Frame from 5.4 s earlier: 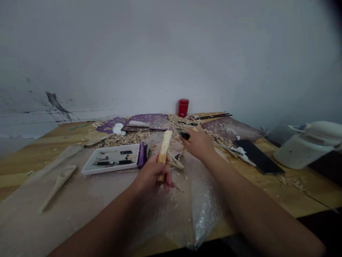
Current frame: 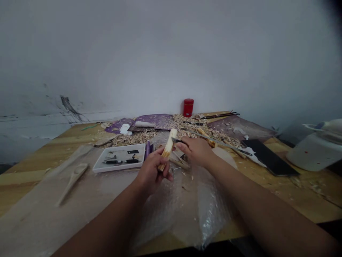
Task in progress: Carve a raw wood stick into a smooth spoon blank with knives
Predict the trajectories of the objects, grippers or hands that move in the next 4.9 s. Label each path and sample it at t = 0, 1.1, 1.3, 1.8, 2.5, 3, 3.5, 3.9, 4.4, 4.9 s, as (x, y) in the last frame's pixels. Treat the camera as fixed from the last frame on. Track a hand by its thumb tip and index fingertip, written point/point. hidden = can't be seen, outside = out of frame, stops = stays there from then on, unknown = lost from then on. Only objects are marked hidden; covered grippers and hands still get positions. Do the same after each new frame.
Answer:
yellow and black utility knife: (184, 143) (193, 138) (183, 144) (177, 151) (178, 149) (187, 139) (177, 150) (191, 137) (178, 149) (178, 148)
left hand: (168, 159)/(176, 150) (172, 159)/(181, 156) (172, 160)/(174, 156) (173, 169)/(170, 161) (174, 169)/(169, 161) (174, 169)/(175, 164) (171, 166)/(170, 164) (176, 166)/(177, 163) (173, 168)/(171, 162) (174, 171)/(172, 165)
right hand: (179, 143)/(183, 145) (185, 135)/(188, 140) (178, 144)/(182, 146) (171, 154)/(177, 152) (171, 151)/(177, 148) (181, 139)/(186, 142) (172, 152)/(177, 151) (185, 138)/(188, 141) (172, 153)/(178, 150) (178, 144)/(184, 143)

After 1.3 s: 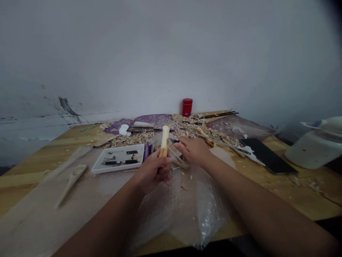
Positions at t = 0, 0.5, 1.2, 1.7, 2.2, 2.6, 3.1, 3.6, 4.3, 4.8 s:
pale wooden stick: (164, 145) (164, 147) (164, 148) (167, 150) (164, 149) (167, 150) (166, 148) (164, 149) (163, 148) (168, 152)
yellow and black utility knife: (181, 143) (175, 150) (176, 149) (185, 139) (175, 150) (189, 137) (177, 149) (177, 147) (175, 152) (183, 142)
left hand: (170, 160)/(172, 156) (172, 168)/(169, 161) (172, 169)/(167, 161) (172, 169)/(173, 163) (169, 166)/(168, 164) (174, 166)/(175, 163) (171, 168)/(170, 162) (172, 171)/(171, 165) (173, 167)/(170, 167) (176, 172)/(173, 167)
right hand: (176, 144)/(181, 146) (169, 154)/(175, 152) (169, 151)/(175, 147) (179, 139)/(184, 141) (170, 152)/(175, 151) (183, 137)/(187, 141) (170, 153)/(177, 150) (176, 143)/(182, 143) (169, 155)/(176, 153) (177, 143)/(183, 143)

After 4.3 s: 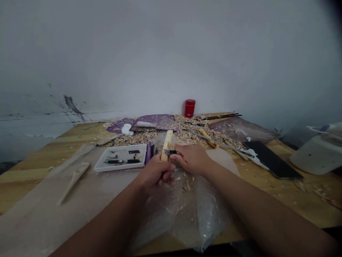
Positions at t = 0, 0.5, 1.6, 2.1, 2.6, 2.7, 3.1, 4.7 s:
pale wooden stick: (166, 148) (171, 152) (167, 150) (170, 151) (178, 157) (166, 148) (167, 148) (160, 139)
yellow and black utility knife: (178, 153) (186, 142) (179, 151) (186, 142) (203, 128) (206, 127) (191, 136) (191, 150)
left hand: (175, 167)/(172, 168) (179, 173)/(175, 167) (171, 168)/(173, 165) (173, 173)/(173, 168) (177, 182)/(175, 175) (176, 177)/(174, 172) (171, 152)/(173, 163) (159, 142)/(164, 148)
right hand: (172, 155)/(178, 154) (179, 143)/(186, 144) (172, 153)/(178, 153) (180, 143)/(185, 144) (194, 129)/(199, 132) (201, 125)/(203, 129) (185, 137)/(186, 142) unknown

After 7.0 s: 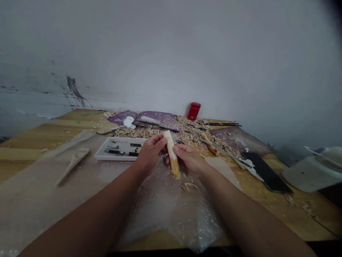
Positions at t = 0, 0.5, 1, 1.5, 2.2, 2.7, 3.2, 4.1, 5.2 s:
pale wooden stick: (172, 153) (173, 142) (168, 146) (169, 154) (171, 143) (170, 145) (167, 143) (167, 145) (154, 134)
left hand: (168, 140)/(171, 141) (161, 137)/(160, 134) (157, 133)/(157, 133) (161, 137)/(159, 139) (164, 138)/(160, 133) (164, 138)/(158, 135) (158, 133)/(154, 133) (161, 136)/(158, 132) (157, 133)/(160, 141)
right hand: (175, 149)/(168, 153) (183, 141)/(180, 141) (173, 154)/(170, 151) (170, 165)/(167, 159) (180, 143)/(174, 143) (176, 147)/(175, 153) (181, 161)/(170, 149) (173, 152)/(173, 155) (175, 158)/(177, 158)

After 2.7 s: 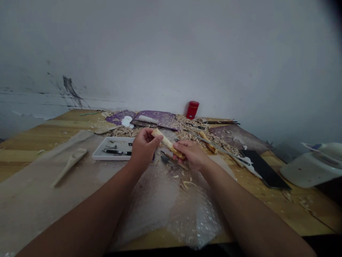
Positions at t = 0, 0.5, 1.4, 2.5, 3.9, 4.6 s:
pale wooden stick: (168, 143) (165, 141) (164, 144) (151, 133) (161, 142) (165, 145)
left hand: (162, 136)/(156, 134) (155, 132)/(151, 132) (158, 134)/(155, 130) (154, 132)/(157, 139) (168, 143)/(167, 147) (173, 155)/(171, 150)
right hand: (174, 145)/(173, 151) (178, 159)/(167, 147) (171, 151)/(171, 153) (173, 157)/(175, 157) (188, 150)/(190, 146) (174, 145)/(174, 141)

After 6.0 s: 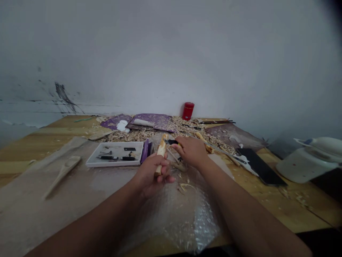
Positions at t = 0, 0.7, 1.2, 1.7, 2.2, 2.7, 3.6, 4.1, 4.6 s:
pale wooden stick: (161, 154) (160, 152) (162, 157) (159, 151) (194, 188) (164, 152) (163, 153) (165, 157) (163, 154)
yellow and black utility knife: (177, 143) (175, 149) (179, 143) (172, 151) (220, 127) (188, 135) (176, 151) (181, 145) (194, 133)
left hand: (168, 163)/(167, 157) (167, 163)/(166, 158) (171, 166)/(168, 161) (167, 165)/(166, 159) (188, 203)/(193, 185) (170, 164)/(169, 159) (168, 168)/(169, 161) (171, 169)/(170, 163) (172, 167)/(170, 162)
right hand: (173, 145)/(177, 144) (168, 151)/(174, 151) (173, 145)/(178, 143) (168, 153)/(173, 151) (213, 124)/(212, 130) (183, 136)/(184, 137) (172, 155)/(176, 152) (175, 147)/(181, 147) (191, 133)/(195, 135)

